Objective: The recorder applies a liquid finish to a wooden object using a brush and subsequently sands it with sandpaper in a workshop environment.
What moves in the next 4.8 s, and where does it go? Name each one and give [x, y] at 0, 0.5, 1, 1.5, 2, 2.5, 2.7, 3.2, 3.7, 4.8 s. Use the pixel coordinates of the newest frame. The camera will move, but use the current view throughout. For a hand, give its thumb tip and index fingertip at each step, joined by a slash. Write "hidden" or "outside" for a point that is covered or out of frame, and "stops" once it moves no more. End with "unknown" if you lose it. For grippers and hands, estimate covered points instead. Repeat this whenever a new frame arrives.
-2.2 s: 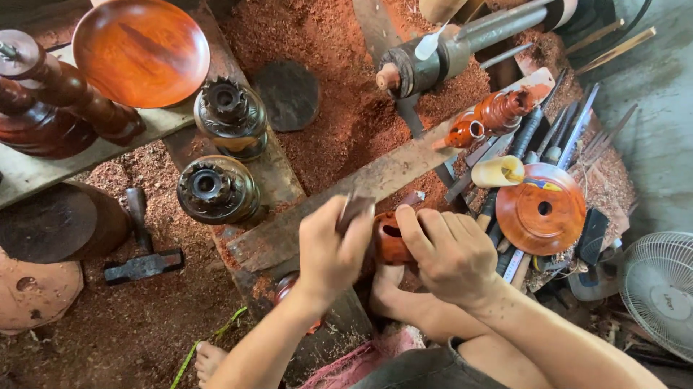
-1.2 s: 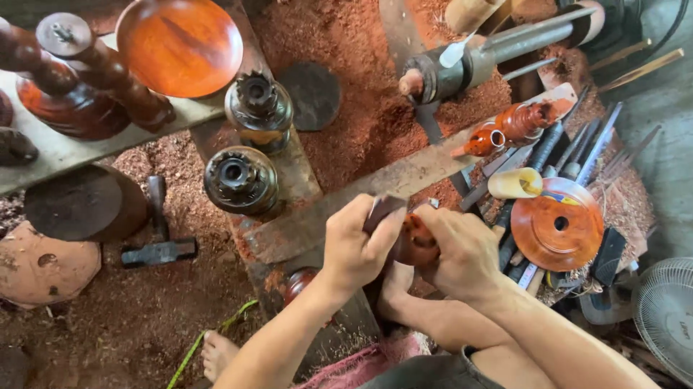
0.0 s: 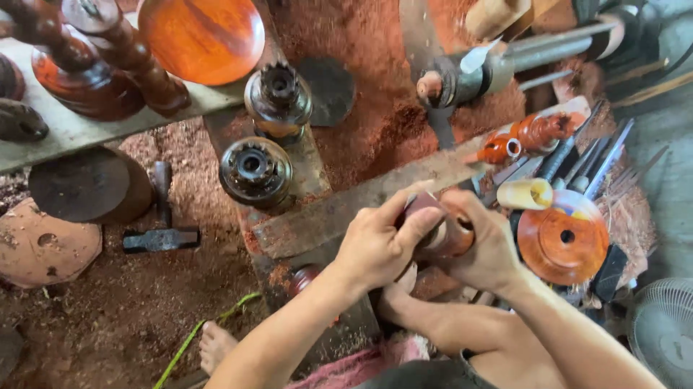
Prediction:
perforated wooden bulb with narrow stem: [448, 232] [442, 192] [460, 199] [485, 202] [403, 198] [424, 212] [431, 226] [433, 226] [410, 217] [420, 219]
folded brown sandpaper: [421, 207] [397, 199] [423, 178] [450, 182] [470, 231] [435, 230] [408, 190] [417, 202] [427, 239] [416, 175]
left hand: [433, 213]/[429, 187] [401, 180]/[421, 181] [436, 172]/[432, 164] [460, 160]/[461, 153] [490, 224]/[464, 223] [452, 226]/[434, 222] [418, 187]/[409, 198] [439, 203]/[434, 195] [448, 232]/[406, 236] [436, 183]/[405, 190]
right hand: [422, 254]/[438, 208] [437, 244]/[440, 179] [493, 179]/[443, 182] [493, 193]/[489, 162] [437, 218]/[429, 216] [436, 223]/[419, 213] [436, 225]/[418, 213] [428, 225]/[423, 202] [409, 240]/[405, 239] [420, 218]/[422, 205]

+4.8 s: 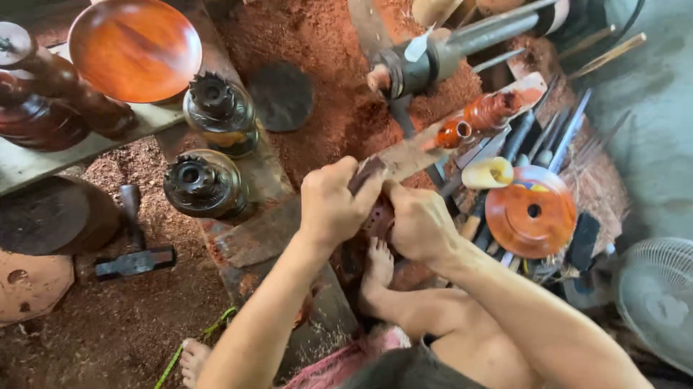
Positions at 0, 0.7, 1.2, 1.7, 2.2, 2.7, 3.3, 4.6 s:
perforated wooden bulb with narrow stem: [380, 216] [413, 219] [401, 216] [405, 217] [411, 219] [412, 214] [399, 206] [411, 215]
folded brown sandpaper: [367, 175] [401, 206] [385, 178] [388, 183] [407, 210] [397, 194] [395, 219] [383, 200]
left hand: [386, 180]/[360, 190] [416, 201]/[408, 184] [401, 183]/[393, 181] [402, 187]/[398, 181] [433, 212]/[412, 202] [406, 185]/[399, 177] [405, 206]/[395, 203] [402, 199]/[398, 191]
right hand: [379, 214]/[381, 202] [403, 218]/[388, 215] [400, 216]/[401, 195] [410, 226]/[390, 201] [403, 221]/[398, 214] [416, 220]/[398, 208] [396, 215]/[387, 219] [406, 206]/[397, 199]

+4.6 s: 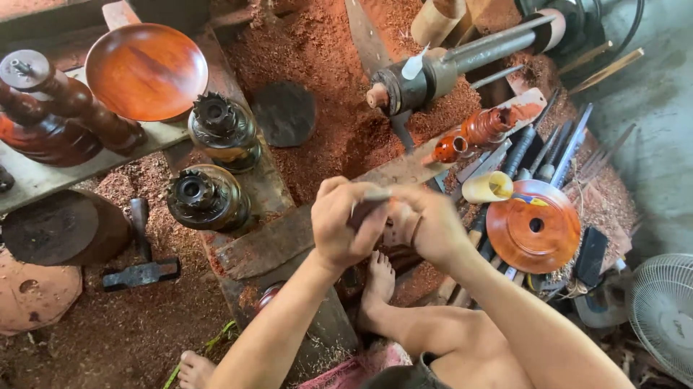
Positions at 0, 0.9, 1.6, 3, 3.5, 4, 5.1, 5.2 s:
perforated wooden bulb with narrow stem: [398, 219] [387, 220] [381, 218] [385, 212] [375, 213] [369, 212] [379, 219] [379, 217]
folded brown sandpaper: [367, 206] [344, 201] [344, 210] [346, 185] [337, 189] [345, 202] [366, 195] [369, 198]
left hand: [386, 205]/[382, 196] [360, 186]/[347, 177] [354, 193]/[346, 190] [377, 194]/[383, 191] [348, 186]/[361, 194] [343, 184]/[339, 200] [374, 188]/[363, 208] [380, 194]/[364, 209]
right hand: [393, 211]/[385, 204] [404, 228]/[389, 188] [390, 234]/[384, 193] [396, 229]/[386, 193] [377, 230]/[379, 192] [373, 214]/[368, 202] [375, 223]/[373, 212] [374, 222]/[374, 207]

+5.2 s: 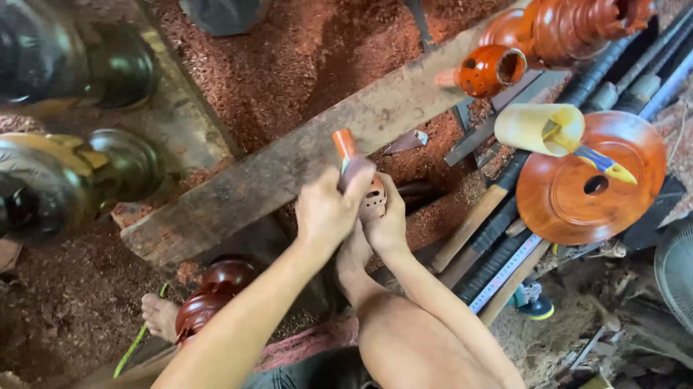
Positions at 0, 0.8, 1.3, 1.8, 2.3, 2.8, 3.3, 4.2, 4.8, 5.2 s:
perforated wooden bulb with narrow stem: [370, 194] [365, 200] [361, 194] [359, 196] [357, 165] [354, 163] [365, 185] [359, 184] [367, 188] [369, 185]
folded brown sandpaper: [355, 172] [355, 169] [348, 159] [344, 165] [370, 182] [367, 179] [360, 172] [330, 151] [352, 152] [353, 156]
left hand: [372, 171]/[347, 185] [375, 180]/[358, 172] [368, 171]/[345, 173] [364, 168]/[343, 180] [382, 171]/[365, 164] [382, 167]/[365, 161] [371, 161]/[354, 158] [348, 152]/[339, 176] [370, 149]/[348, 157] [370, 154]/[350, 170]
right hand: [361, 202]/[365, 177] [356, 204]/[369, 176] [356, 198]/[367, 172] [367, 192]/[362, 186] [362, 191]/[372, 167] [357, 198]/[373, 166] [351, 187]/[353, 170] [358, 192]/[369, 161] [349, 196]/[370, 168] [357, 194]/[373, 158]

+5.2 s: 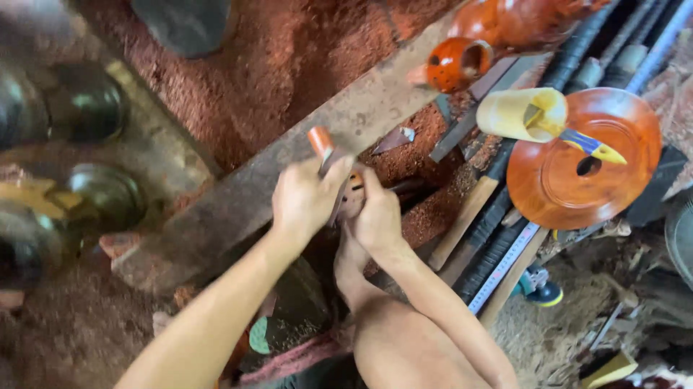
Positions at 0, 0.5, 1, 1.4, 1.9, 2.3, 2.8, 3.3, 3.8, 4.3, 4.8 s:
perforated wooden bulb with narrow stem: [351, 190] [337, 177] [351, 192] [338, 191] [338, 192] [336, 191] [340, 193] [343, 193] [336, 196] [326, 194] [318, 187]
folded brown sandpaper: [330, 164] [345, 194] [331, 168] [312, 148] [315, 152] [310, 150] [321, 147] [318, 153] [314, 154] [304, 133] [286, 127]
left hand: [346, 161]/[330, 178] [350, 173]/[337, 171] [339, 156]/[325, 168] [332, 157]/[324, 177] [339, 163]/[320, 178] [330, 153]/[307, 174] [343, 157]/[318, 168] [337, 156]/[309, 166] [322, 141]/[301, 157] [315, 136]/[294, 155] [298, 127]/[275, 148]
right hand: [340, 201]/[352, 163] [343, 193]/[350, 170] [344, 194]/[341, 175] [340, 197]/[344, 165] [333, 198]/[344, 166] [333, 189]/[350, 166] [336, 196]/[347, 180] [338, 200]/[342, 174] [332, 199]/[342, 185] [333, 193]/[343, 187] [343, 226]/[337, 176]

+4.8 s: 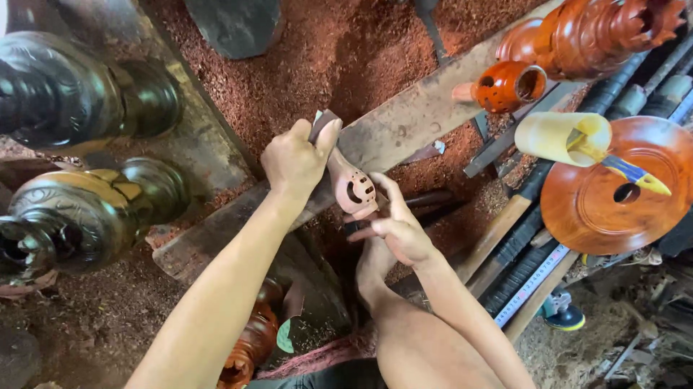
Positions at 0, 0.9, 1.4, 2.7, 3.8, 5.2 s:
folded brown sandpaper: [324, 124] [334, 147] [329, 141] [345, 152] [331, 139] [317, 129]
left hand: [337, 125]/[311, 144] [343, 135]/[322, 159] [341, 133]/[318, 155] [349, 138]/[328, 157] [360, 161]/[325, 150] [335, 130]/[309, 155]
right hand: [375, 226]/[370, 175] [344, 210]/[358, 171] [345, 211]/[366, 165] [346, 204]/[370, 164] [345, 204]/[371, 164] [340, 204]/[358, 161]

